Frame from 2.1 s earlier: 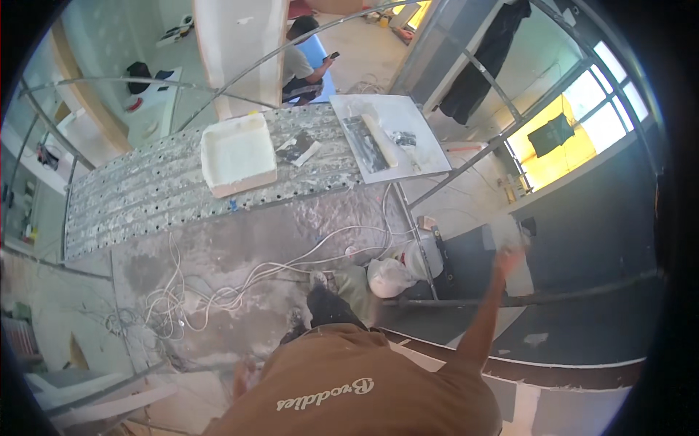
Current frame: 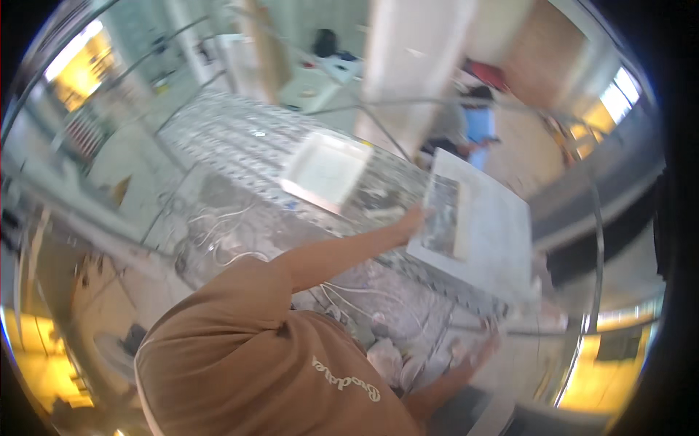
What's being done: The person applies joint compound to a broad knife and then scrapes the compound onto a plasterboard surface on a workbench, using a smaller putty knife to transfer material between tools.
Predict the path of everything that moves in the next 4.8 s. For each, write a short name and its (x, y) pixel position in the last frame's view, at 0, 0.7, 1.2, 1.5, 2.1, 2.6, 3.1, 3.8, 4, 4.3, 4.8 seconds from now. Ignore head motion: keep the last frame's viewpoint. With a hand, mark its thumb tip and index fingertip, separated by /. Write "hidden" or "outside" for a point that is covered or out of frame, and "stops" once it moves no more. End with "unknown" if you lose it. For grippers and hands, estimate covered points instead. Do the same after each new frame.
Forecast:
white square board: (477, 223) (198, 124) (223, 130) (221, 130) (226, 130) stops
wide rectangular skimming blade: (447, 217) (158, 145) (185, 140) (183, 134) (181, 126) (174, 125) (178, 116) (174, 132) (200, 127) (203, 135) (198, 141)
putty knife with white handle: (530, 305) (390, 145) (248, 146) (239, 146) (226, 131) (217, 128) (221, 142) (197, 131) (197, 129) (230, 148) (216, 152)
left hand: (434, 207)/(430, 200) (150, 154)/(156, 150) (180, 143)/(185, 142) (179, 141)/(174, 140) (186, 140)/(181, 131) (180, 128)/(178, 122) (184, 137)/(179, 121) (185, 156)/(191, 147) (184, 162)/(188, 155) (228, 168)/(231, 176) (210, 166)/(214, 172)
right hand: (479, 331)/(492, 320) (393, 206)/(412, 190) (258, 171)/(272, 156) (249, 160)/(261, 148) (232, 135)/(239, 128) (220, 138)/(230, 133) (219, 158)/(231, 153) (198, 157)/(201, 141) (215, 146)/(212, 133) (228, 145)/(224, 132) (212, 155)/(206, 149)

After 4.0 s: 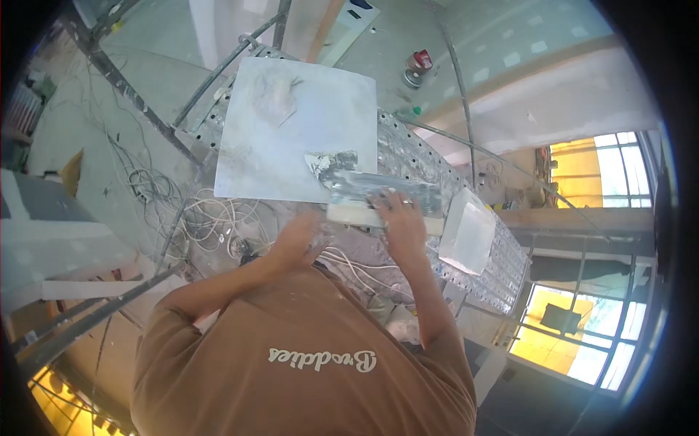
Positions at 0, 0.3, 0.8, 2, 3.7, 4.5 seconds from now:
wide rectangular skimming blade: (384, 201) (354, 188) (350, 198) (368, 132) (339, 222) (338, 196)
putty knife with white handle: (331, 169) (335, 173) (312, 178) (312, 167) (296, 189) (298, 187)
left hand: (325, 237)/(331, 226) (348, 212)/(351, 222) (314, 206)/(320, 213) (310, 207)/(312, 212) (301, 223)/(311, 231) (309, 223)/(314, 224)
right hand: (387, 220)/(377, 194) (384, 204)/(376, 182) (343, 206)/(325, 191) (366, 126)/(371, 111) (325, 231)/(311, 211) (321, 203)/(311, 182)

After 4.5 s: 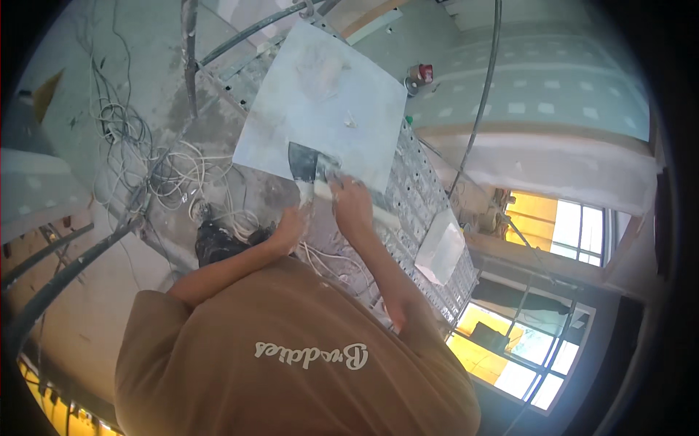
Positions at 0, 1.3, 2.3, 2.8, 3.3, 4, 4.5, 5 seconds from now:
wide rectangular skimming blade: (356, 193) (367, 208) (346, 211) (337, 172) (344, 202) (375, 223) (358, 206) (365, 204)
left hand: (309, 209)/(311, 210) (311, 201)/(316, 206) (310, 206)/(316, 206) (313, 204)/(319, 207) (317, 204)/(318, 206) (312, 215)/(302, 199) (311, 209)/(311, 201) (317, 207)/(318, 204)
right hand: (337, 195)/(334, 172) (350, 217)/(336, 195) (326, 215)/(311, 194) (317, 175)/(310, 153) (327, 204)/(316, 183) (362, 225)/(359, 197) (337, 212)/(334, 187) (350, 206)/(345, 186)

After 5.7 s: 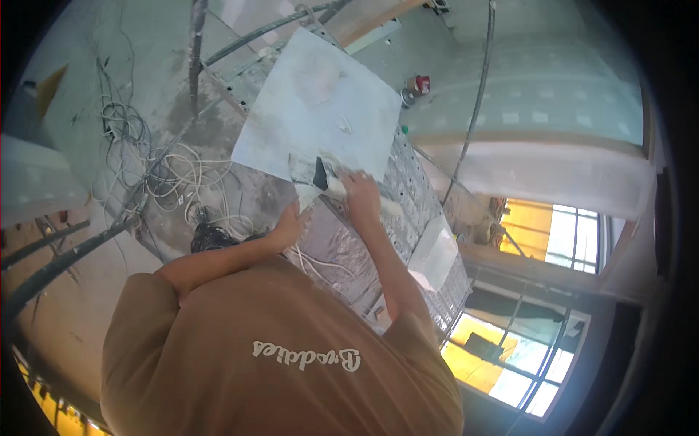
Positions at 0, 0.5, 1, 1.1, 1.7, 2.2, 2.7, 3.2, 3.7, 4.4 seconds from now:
wide rectangular skimming blade: (365, 192) (357, 200) (347, 206) (343, 206) (334, 170) (345, 187) (336, 177) (331, 181) (351, 202) (350, 162)
putty knife with white handle: (309, 180) (313, 171) (313, 171) (315, 171) (307, 183) (312, 164) (305, 169) (306, 184) (267, 164) (218, 106)
left hand: (312, 210)/(312, 210) (311, 209)/(312, 205) (312, 209)/(313, 205) (310, 210)/(314, 204) (313, 209)/(313, 205) (314, 206)/(314, 200) (313, 202)/(311, 194) (312, 206)/(313, 204) (262, 203)/(264, 203) (243, 149)/(229, 132)
right hand: (348, 194)/(340, 170) (343, 214)/(328, 190) (332, 218)/(319, 191) (324, 216)/(311, 191) (317, 174)/(310, 153) (325, 191)/(316, 168) (318, 181)/(313, 162) (313, 187)/(307, 170) (334, 208)/(325, 189) (330, 174)/(320, 153)

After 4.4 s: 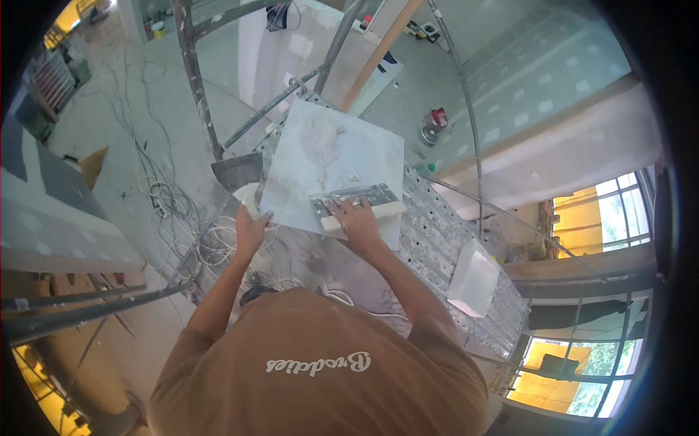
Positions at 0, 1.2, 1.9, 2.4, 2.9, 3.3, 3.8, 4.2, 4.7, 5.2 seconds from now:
white square board: (336, 169) (311, 149) stops
wide rectangular skimming blade: (358, 206) (352, 214) (349, 194) (347, 199) (340, 200) (295, 199) (297, 215) (298, 221) (283, 198) (282, 200)
putty knife with white handle: (241, 180) (247, 201) (261, 189) (338, 205) (393, 233) (389, 221) (364, 224) (350, 224) (350, 226) (335, 216)
left hand: (268, 213)/(255, 200) (254, 233)/(244, 225) (257, 223)/(253, 223) (340, 254)/(335, 247) (315, 223)/(316, 224) (248, 197)/(254, 194) (272, 201)/(271, 199) (277, 212)/(275, 209) (271, 196)/(254, 201) (273, 198)/(253, 207)
right hand: (345, 221)/(332, 204) (335, 225)/(326, 212) (338, 209)/(325, 195) (334, 238)/(336, 229) (392, 254)/(401, 236) (394, 245)/(392, 224) (378, 244)/(367, 227) (356, 246)/(351, 229) (362, 247)/(351, 233) (349, 236)/(336, 225)

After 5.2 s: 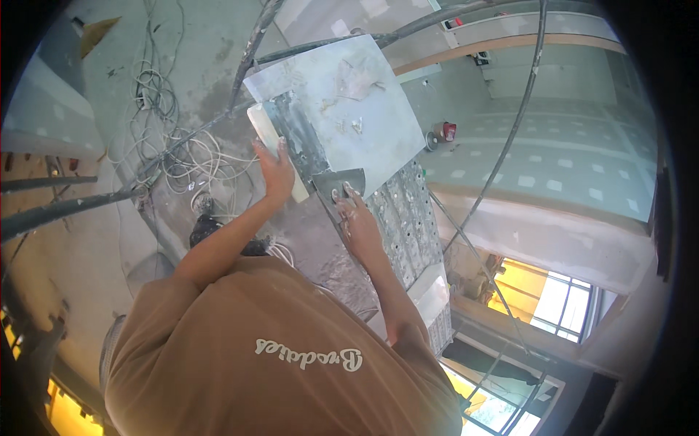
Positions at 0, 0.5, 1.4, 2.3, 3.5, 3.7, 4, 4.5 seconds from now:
wide rectangular skimming blade: (289, 145) (294, 140) (308, 164) (313, 182) (322, 188) (314, 186) (337, 188) (339, 188)
putty knife with white handle: (341, 189) (342, 189) (344, 194) (348, 193) (332, 205) (336, 165) (331, 180) (327, 182)
left hand: (283, 140)/(254, 139) (276, 137)/(257, 135) (294, 175)/(282, 156) (304, 199)/(297, 175) (303, 189)/(303, 183) (303, 190)/(301, 188) (315, 200)/(317, 193) (319, 200)/(320, 194)
right hand: (346, 215)/(338, 198) (354, 215)/(340, 194) (352, 216)/(344, 197) (345, 222)/(337, 199) (332, 224)/(331, 205) (333, 185)/(335, 165) (326, 209)/(329, 188) (328, 201)/(327, 174)

